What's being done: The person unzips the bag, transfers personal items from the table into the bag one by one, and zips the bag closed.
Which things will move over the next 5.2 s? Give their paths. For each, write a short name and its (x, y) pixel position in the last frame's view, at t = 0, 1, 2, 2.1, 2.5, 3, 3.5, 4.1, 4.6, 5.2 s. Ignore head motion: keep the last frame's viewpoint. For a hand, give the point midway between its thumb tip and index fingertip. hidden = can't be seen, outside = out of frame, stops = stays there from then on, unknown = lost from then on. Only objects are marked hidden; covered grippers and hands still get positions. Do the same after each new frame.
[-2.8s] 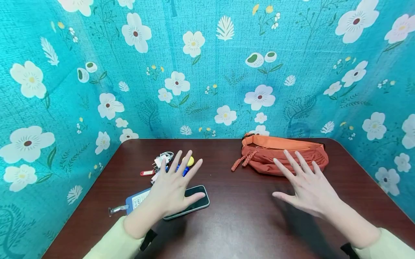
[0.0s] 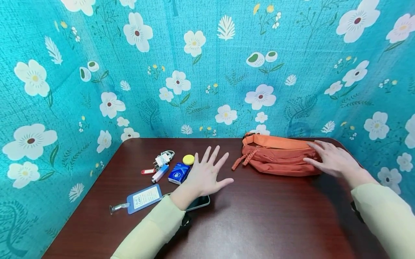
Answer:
orange waist bag: (283, 158) (283, 158) (283, 159) (282, 159) (280, 162) (274, 167) (264, 175) (252, 185) (246, 193) (244, 195)
right hand: (311, 152) (317, 155) (316, 164) (316, 163) (313, 166) (305, 173) (291, 182) (275, 198) (260, 210) (246, 216)

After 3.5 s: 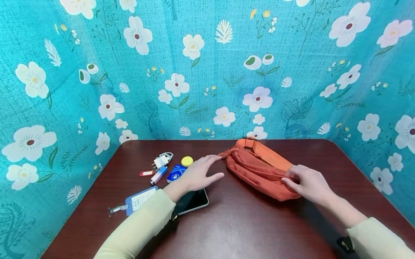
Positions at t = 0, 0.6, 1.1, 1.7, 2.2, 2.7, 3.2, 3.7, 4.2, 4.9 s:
orange waist bag: (263, 173) (251, 183) (244, 191) (243, 194) (243, 194) (244, 196) (245, 196) (245, 197) (245, 200) (244, 201)
left hand: (226, 166) (212, 165) (206, 164) (212, 163) (219, 163) (229, 162) (235, 157) (235, 160) (232, 162) (236, 156)
right hand: (288, 182) (274, 197) (258, 209) (245, 216) (243, 217) (252, 194) (260, 176) (264, 170) (260, 165) (247, 162)

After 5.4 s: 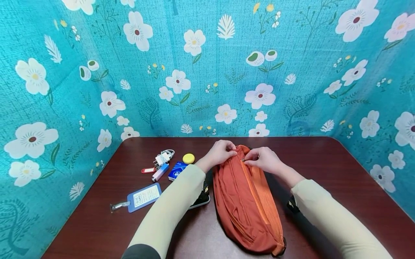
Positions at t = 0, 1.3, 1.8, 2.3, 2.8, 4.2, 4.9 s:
right hand: (248, 163) (259, 187) (269, 212) (271, 220) (262, 190) (253, 171) (253, 170)

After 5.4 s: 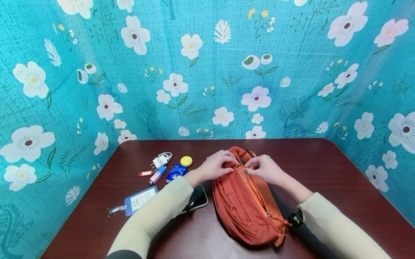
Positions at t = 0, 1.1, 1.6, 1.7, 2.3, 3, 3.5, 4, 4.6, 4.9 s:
orange waist bag: (246, 198) (248, 198) (249, 197) (249, 197) (245, 195) (247, 196) (249, 196) (248, 197) (248, 188) (248, 189)
left hand: (240, 168) (223, 175) (225, 173) (226, 172) (222, 172) (225, 171) (236, 177) (233, 179) (223, 181) (224, 181)
right hand: (249, 171) (262, 169) (260, 172) (260, 174) (259, 170) (255, 168) (254, 168) (254, 174) (269, 165) (267, 166)

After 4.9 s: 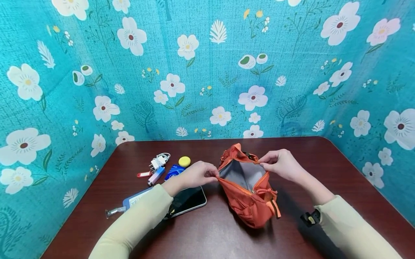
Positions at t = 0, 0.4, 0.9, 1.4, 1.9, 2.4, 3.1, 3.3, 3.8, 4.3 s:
left hand: (222, 180) (226, 177) (217, 176) (201, 186) (188, 191) (187, 194) (189, 199) (189, 199) (191, 202) (193, 203)

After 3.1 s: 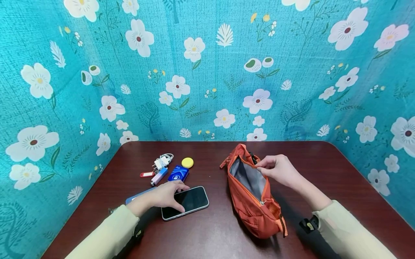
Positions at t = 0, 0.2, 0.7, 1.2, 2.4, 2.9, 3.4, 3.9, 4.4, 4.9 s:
black-screen smartphone: (185, 203) (185, 204) (186, 206) (188, 210) (188, 210) (188, 210) (192, 196) (199, 176) (216, 168) (237, 166)
left hand: (192, 200) (192, 200) (193, 203) (195, 204) (195, 207) (193, 203) (194, 191) (199, 172) (215, 162) (235, 160)

